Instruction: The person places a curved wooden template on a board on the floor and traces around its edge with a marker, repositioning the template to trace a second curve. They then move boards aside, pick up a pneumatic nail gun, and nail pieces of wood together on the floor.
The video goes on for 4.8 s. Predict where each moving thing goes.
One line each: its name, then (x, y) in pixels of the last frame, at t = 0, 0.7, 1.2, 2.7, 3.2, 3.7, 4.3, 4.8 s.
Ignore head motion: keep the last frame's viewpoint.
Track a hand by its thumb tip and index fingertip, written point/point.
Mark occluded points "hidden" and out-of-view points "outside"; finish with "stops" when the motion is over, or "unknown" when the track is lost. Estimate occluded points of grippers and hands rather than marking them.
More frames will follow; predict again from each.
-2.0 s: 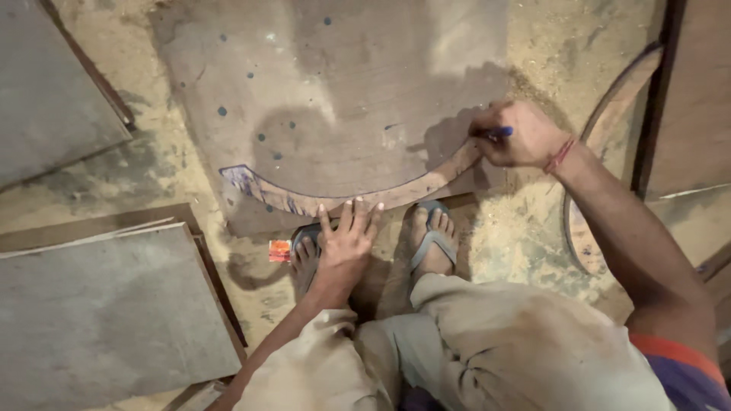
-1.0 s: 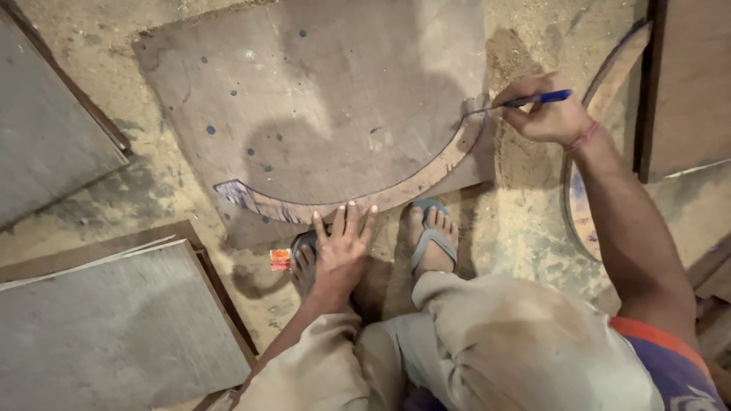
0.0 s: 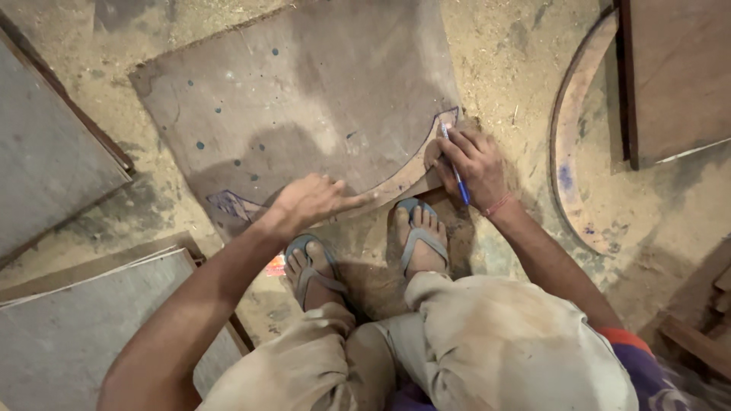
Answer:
blue pen: (457, 174) (495, 142) (464, 196) (245, 239) (270, 253) (372, 258) (422, 241) hidden
curved wooden template with ink marks: (360, 202) (357, 203) (360, 207) (369, 192) (376, 195) (373, 197) (362, 195) (344, 206)
left hand: (321, 193)/(377, 191) (330, 185)/(379, 186) (360, 192)/(376, 196) (384, 188)/(373, 178) (380, 171)/(379, 175) (383, 184)/(388, 184) (371, 185)/(359, 185) (456, 394)/(511, 278)
right hand: (439, 162)/(440, 140) (479, 125)/(474, 118) (448, 171)/(446, 165) (232, 223)/(208, 207) (260, 236)/(244, 215) (361, 245)/(348, 229) (389, 221)/(381, 211) (409, 206)/(403, 192)

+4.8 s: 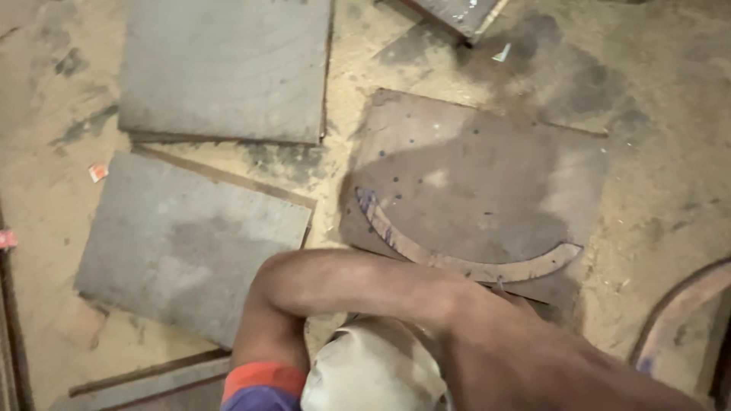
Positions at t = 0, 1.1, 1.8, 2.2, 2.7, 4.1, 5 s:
curved wooden template with ink marks: (457, 266) (461, 267) (651, 333) (661, 311) stops
brown plywood board with blue spots: (471, 196) (471, 196) (471, 196) (471, 196) (466, 193) (489, 154) (487, 146)
left hand: outside/(708, 347) (427, 274)/(444, 258) (418, 264)/(431, 228) (380, 268)/(369, 207) (366, 254)/(362, 212) (390, 199)/(384, 145) (382, 195)/(372, 160)
right hand: (514, 299)/(514, 285) (563, 344)/(580, 353) (601, 356)/(629, 368) (591, 343)/(632, 333) (557, 314)/(573, 286) (594, 229)/(599, 226) (579, 245)/(588, 232)

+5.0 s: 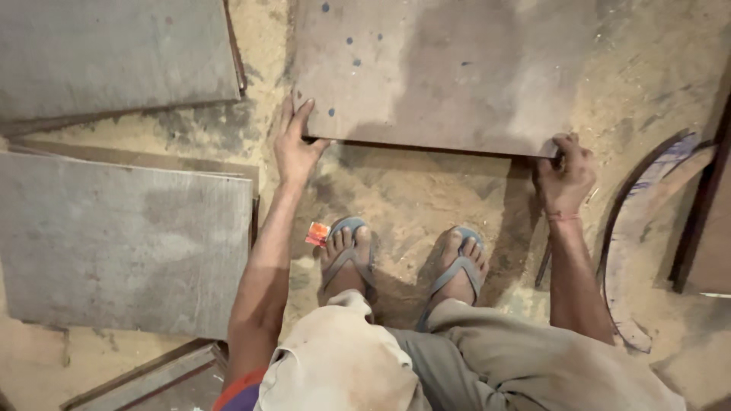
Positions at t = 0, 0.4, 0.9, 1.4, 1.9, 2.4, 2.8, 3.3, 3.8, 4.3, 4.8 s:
brown plywood board with blue spots: (440, 59) (438, 57) (436, 59) (435, 64) (438, 63) (444, 60) (443, 59) (445, 47) (444, 42) (434, 44) (439, 38)
left hand: (330, 139)/(310, 100) (324, 143)/(309, 100) (320, 142)/(310, 102) (323, 141)/(312, 107) (318, 142)/(309, 118) (317, 138)/(307, 119) (319, 136)/(306, 117) (323, 71)/(298, 53) outside (325, 41)/(293, 8) (330, 140)/(312, 91)
right hand: (548, 157)/(556, 142) (548, 157)/(563, 136) (547, 157)/(564, 139) (554, 153)/(568, 135) (565, 149)/(567, 132) (563, 147)/(566, 132) (559, 150)/(567, 131) (562, 66)/(570, 71) outside/(582, 8) (568, 38)/(579, 43) (540, 157)/(581, 116)

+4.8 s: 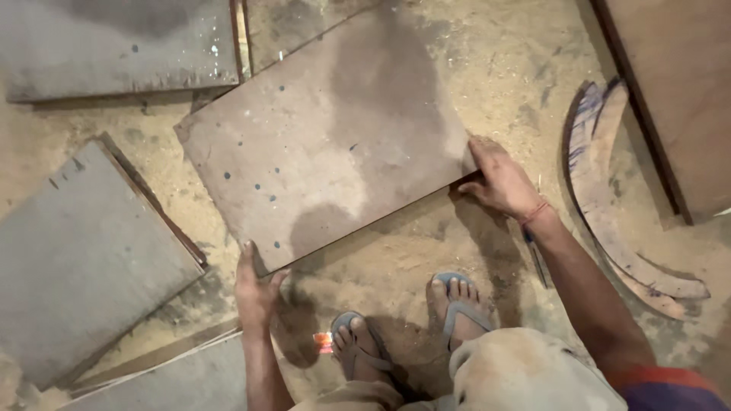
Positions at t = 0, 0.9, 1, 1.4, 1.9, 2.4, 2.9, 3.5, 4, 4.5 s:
brown plywood board with blue spots: (326, 139) (332, 139) (330, 140) (339, 143) (334, 146) (339, 142) (344, 139) (346, 139) (345, 135) (339, 132)
left hand: (286, 269)/(248, 243) (219, 118)/(180, 101) (219, 121)/(181, 96) (216, 135)/(166, 127) (217, 152)/(193, 155) (232, 179)/(204, 176) (289, 267)/(255, 247) (278, 268)/(260, 253) stops
right hand: (465, 185)/(473, 137) outside outside (385, 14)/(398, 2) (412, 47)/(418, 37) (426, 82)/(433, 67) (461, 183)/(468, 135) (483, 164)/(475, 142) (482, 161)/(473, 140) (477, 161)/(471, 139)

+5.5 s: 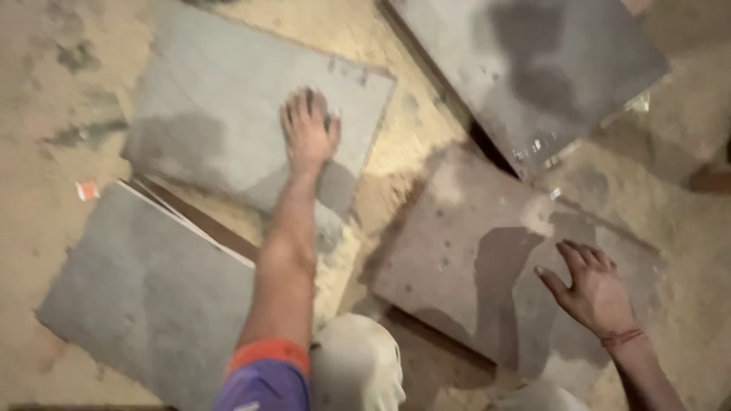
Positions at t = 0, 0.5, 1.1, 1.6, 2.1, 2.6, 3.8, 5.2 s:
blue pneumatic nail gun: hidden hidden hidden outside outside outside outside (470, 357)
teal air hose: hidden outside (229, 17) (181, 97) (130, 89) (228, 149) (340, 364) (354, 363)
left hand: (339, 112)/(314, 82) (338, 109)/(316, 88) (339, 117)/(318, 93) (339, 120)/(319, 97) (340, 122)/(319, 98) (338, 120)/(318, 96) (339, 315)/(335, 279) (380, 287)/(375, 284)
right hand: (538, 269)/(558, 240) outside outside outside outside outside outside (470, 373)/(472, 353)

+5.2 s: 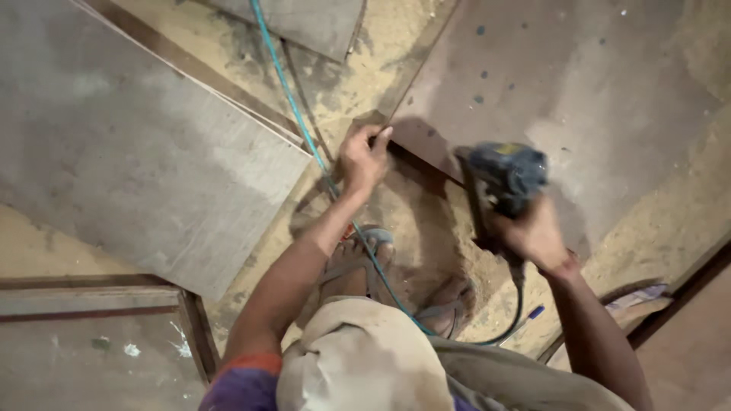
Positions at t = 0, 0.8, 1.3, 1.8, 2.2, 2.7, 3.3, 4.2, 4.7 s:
blue pneumatic nail gun: (503, 192) (461, 194) (622, 261) outside (716, 97) (664, 42) (704, 176) (675, 177) (669, 194)
teal air hose: (352, 223) (327, 211) (344, 217) (392, 218) (357, 159) (349, 169) (372, 224) (372, 229) (367, 229)
left hand: (388, 131)/(381, 130) (387, 131)/(377, 123) (566, 106)/(594, 61) (606, 37)/(600, 30) (597, 48)/(615, 26) outside (617, 37)/(604, 34) (618, 37)/(603, 31) (612, 39)/(597, 34)
right hand: (494, 214)/(495, 196) (460, 224)/(473, 181) (588, 263)/(587, 273) (686, 154)/(681, 160) (683, 124)/(686, 122) (635, 76)/(645, 76) (674, 194)/(675, 196) (644, 200)/(648, 199) (636, 214)/(638, 214)

